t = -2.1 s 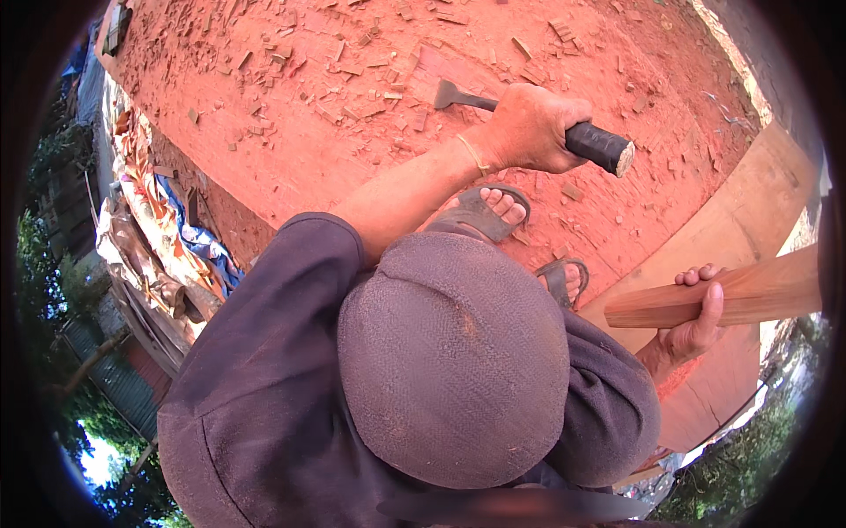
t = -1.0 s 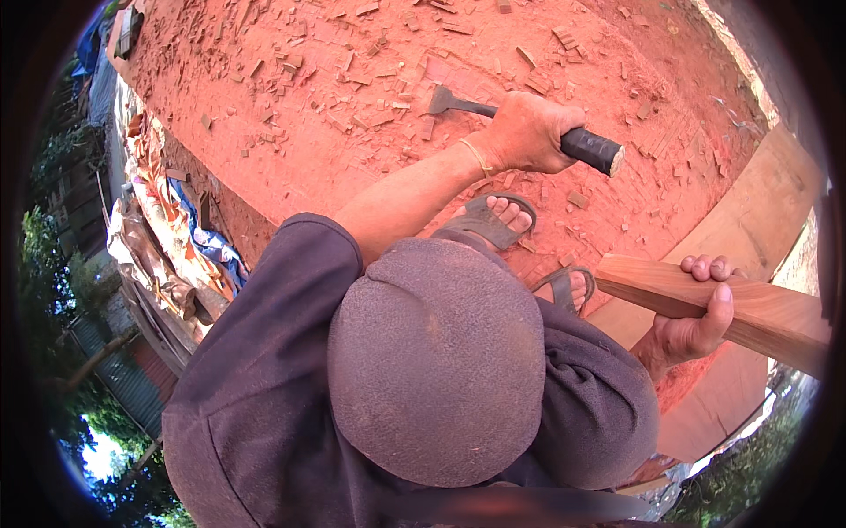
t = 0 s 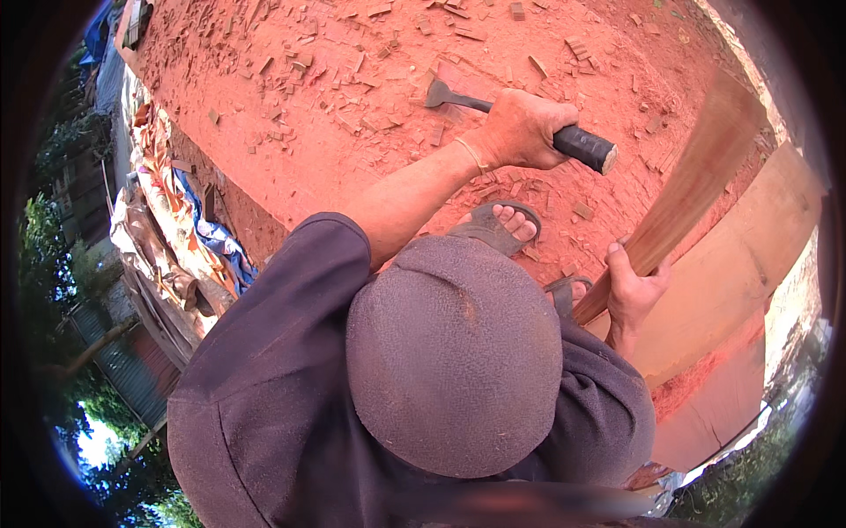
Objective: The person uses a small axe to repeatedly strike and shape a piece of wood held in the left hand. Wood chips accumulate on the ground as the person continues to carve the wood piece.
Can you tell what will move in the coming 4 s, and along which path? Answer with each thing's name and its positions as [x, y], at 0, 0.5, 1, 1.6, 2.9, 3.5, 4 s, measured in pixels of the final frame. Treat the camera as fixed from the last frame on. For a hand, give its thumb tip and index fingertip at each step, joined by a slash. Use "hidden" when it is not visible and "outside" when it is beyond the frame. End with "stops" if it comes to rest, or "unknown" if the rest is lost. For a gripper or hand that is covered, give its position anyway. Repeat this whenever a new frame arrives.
steel chisel with black taped handle: [521, 121] [425, 124] [518, 138] [525, 118] [514, 120] [485, 114] [621, 236]
wooden club mallet: [677, 205] [566, 179] [739, 321] [729, 296] [702, 236] [576, 173] [625, 289]
left hand: [570, 148]/[559, 134] [474, 146]/[465, 132] [554, 172]/[550, 153] [576, 144]/[563, 130] [562, 147]/[554, 134] [520, 134]/[521, 119] [600, 268]/[624, 266]
right hand: [616, 244]/[628, 238] [554, 237]/[570, 220] [727, 314]/[747, 287] [713, 271]/[731, 247] [632, 236]/[641, 233] [564, 239]/[586, 225] [590, 309]/[591, 300]

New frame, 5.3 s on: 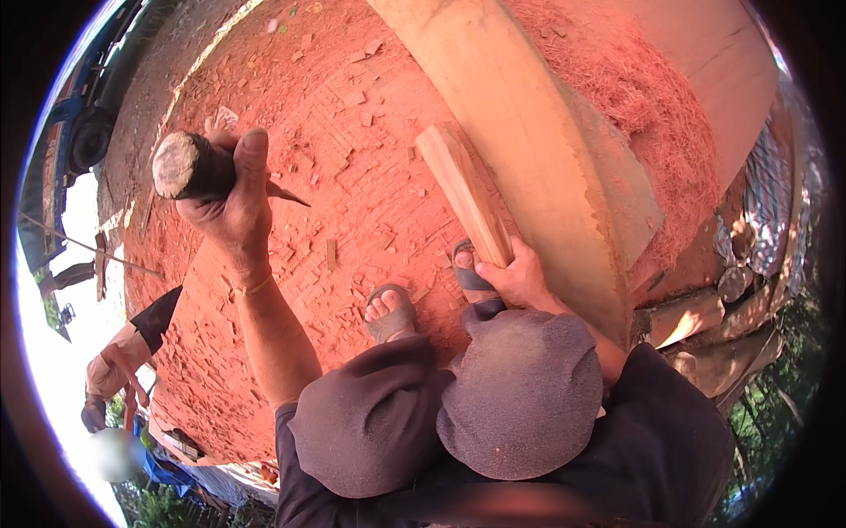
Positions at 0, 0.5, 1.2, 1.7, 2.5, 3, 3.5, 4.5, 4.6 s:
steel chisel with black taped handle: [231, 180] [259, 221] [225, 409] [182, 412] [115, 411] [167, 386] [357, 136] [392, 116] [391, 117]
wooden club mallet: [472, 205] [464, 203] [464, 200] [467, 198] [475, 193] [484, 204] [482, 198] [643, 160] [655, 157]
left hand: [253, 139]/[241, 148] [295, 195]/[270, 188] outside outside outside [157, 495]/[146, 483] [419, 118]/[405, 88] [453, 90]/[435, 78] [456, 93]/[438, 80]
right hand: [483, 265]/[498, 246] [475, 265]/[500, 250] [478, 266]/[499, 244] [476, 262]/[500, 240] [482, 260]/[501, 233] [484, 263]/[495, 229] [486, 261]/[490, 246] [618, 180]/[616, 141] [640, 165]/[636, 125]

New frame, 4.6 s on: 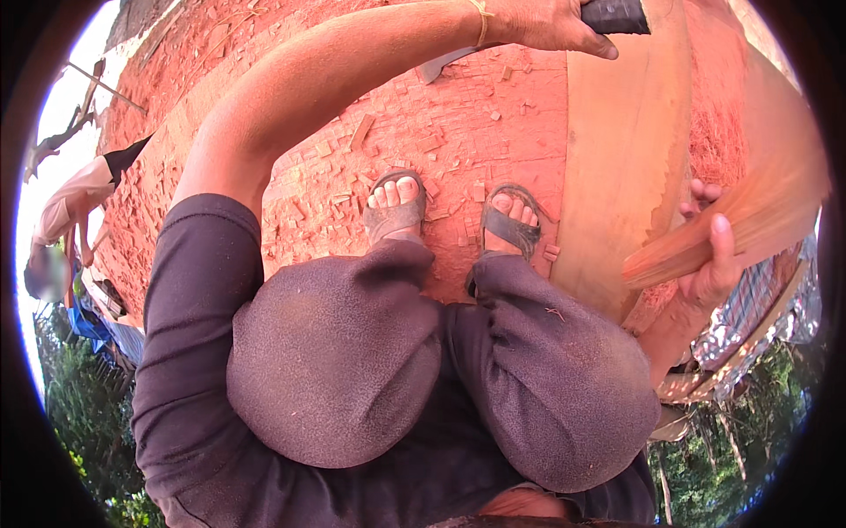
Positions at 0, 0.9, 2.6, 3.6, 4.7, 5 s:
steel chisel with black taped handle: [529, 30] [532, 41] [516, 34] [526, 38] [497, 41] [511, 65]
wooden club mallet: [730, 224] [660, 136] [758, 195] [723, 188] [766, 259] [652, 151]
left hand: [612, 55]/[596, 32] [600, 65]/[588, 45] [571, 49]/[565, 38] [570, 65]/[569, 49] [558, 53]/[559, 36] [571, 86]/[568, 70]
right hand: [719, 222]/[727, 190] [664, 155]/[666, 149] [797, 139]/[799, 126] [747, 122]/[735, 120] [816, 212]/[799, 203] [640, 192]/[648, 173]

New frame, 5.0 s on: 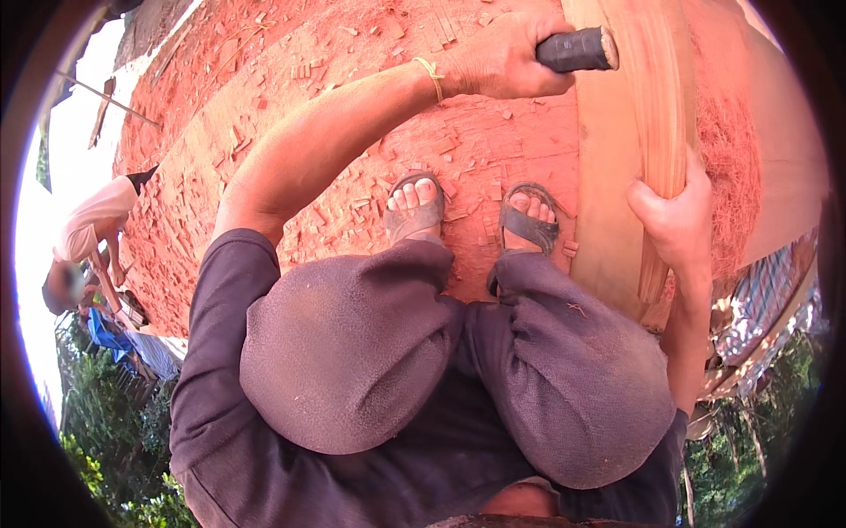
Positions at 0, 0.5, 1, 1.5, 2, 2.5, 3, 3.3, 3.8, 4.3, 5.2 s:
steel chisel with black taped handle: [516, 63] [509, 52] [513, 59] [515, 65] [506, 68] [495, 73] [495, 94] [499, 82] [496, 71] [500, 49] [476, 59]
wooden club mallet: [661, 139] [650, 124] [653, 132] [650, 135] [647, 134] [649, 136] [733, 214] [734, 215] [741, 207] [760, 208] [662, 101]
left hand: [576, 80]/[571, 64] [563, 66]/[556, 53] [570, 76]/[564, 63] [567, 81]/[561, 69] [553, 86]/[551, 73] [548, 90]/[544, 78] [556, 109]/[547, 93] [559, 101]/[555, 84] [556, 78]/[548, 63] [558, 44]/[547, 34] [530, 55]/[521, 42]
right hand: [651, 181]/[659, 162] [635, 160]/[641, 130] [645, 164]/[650, 151] [637, 178]/[642, 161] [626, 172]/[633, 161] [634, 174]/[639, 165] [711, 206]/[705, 203] [712, 211]/[703, 207] [723, 190]/[713, 182] [767, 180]/[754, 171] [632, 173]/[638, 159]

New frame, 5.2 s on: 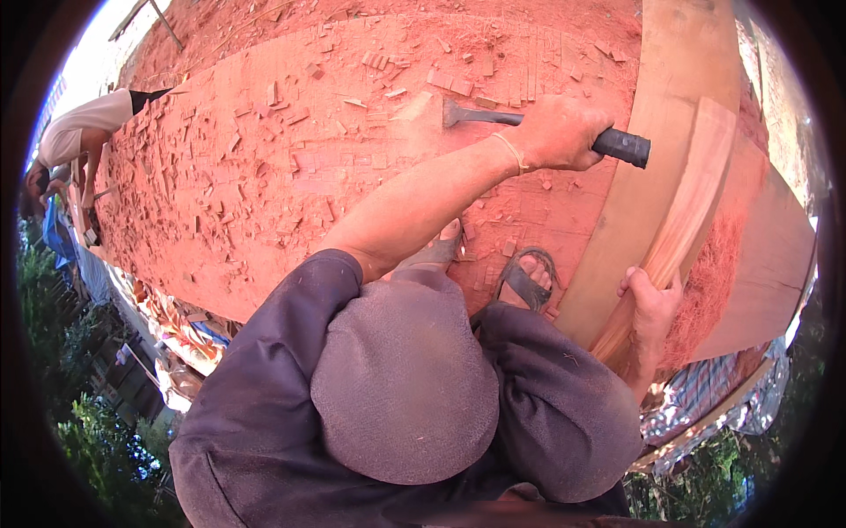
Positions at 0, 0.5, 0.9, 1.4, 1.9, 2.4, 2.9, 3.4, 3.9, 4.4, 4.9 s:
steel chisel with black taped handle: [547, 128] [541, 130] [533, 128] [539, 144] [532, 128] [552, 167] [514, 158] [543, 168] [544, 162] [539, 163] [537, 160]
wooden club mallet: [681, 224] [679, 223] [634, 212] [719, 290] [669, 210] [711, 312] [642, 248] [732, 367] [706, 262] [707, 282] [707, 308]
left hand: [594, 146]/[592, 132] [589, 152]/[585, 137] [578, 148]/[575, 133] [588, 172]/[586, 156] [589, 139]/[581, 121] [603, 191]/[599, 174] [564, 182]/[563, 166] [592, 192]/[584, 176] [594, 183]/[588, 168] stops
right hand: [634, 273]/[642, 262] [630, 283]/[637, 270] [596, 255]/[605, 248] [671, 313]/[678, 301] [629, 279]/[640, 271] [664, 331]/[668, 319] [603, 296]/[612, 287] [751, 367]/[758, 341] [655, 309]/[669, 293] [653, 311]/[659, 298] [683, 297]/[690, 282]

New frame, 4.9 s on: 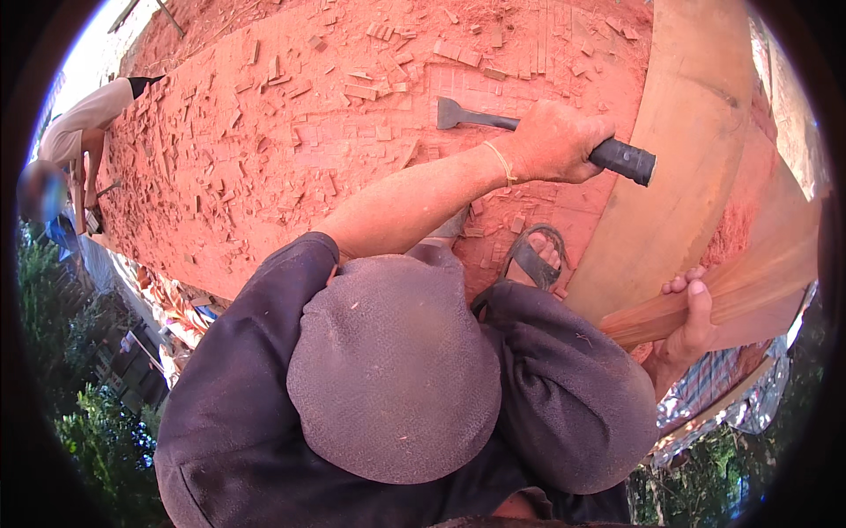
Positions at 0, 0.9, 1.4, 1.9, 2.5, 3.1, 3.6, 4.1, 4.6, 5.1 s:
steel chisel with black taped handle: [547, 133] [536, 134] [505, 151] [529, 146] [523, 120] [524, 120] [518, 140] [502, 128] [498, 127] [497, 134]
wooden club mallet: [720, 293] [700, 243] [677, 227] [703, 290] [711, 276] [719, 285] [716, 285] [703, 248] [631, 178] [626, 173]
left hand: [600, 160]/[595, 141] [584, 157]/[577, 141] [552, 182]/[552, 166] [577, 172]/[573, 155] [576, 139]/[569, 122] [579, 136]/[571, 120] [566, 163]/[564, 145] [553, 146]/[544, 130] [557, 143]/[550, 125] [550, 154]/[543, 134]
right hand: [697, 280]/[704, 266] [642, 275]/[647, 266] [619, 283]/[628, 273] [645, 282]/[659, 263] [700, 262]/[716, 237] [722, 259]/[728, 251] [693, 281]/[697, 270] [647, 268]/[653, 257] [600, 260]/[619, 245] [595, 250]/[611, 233]

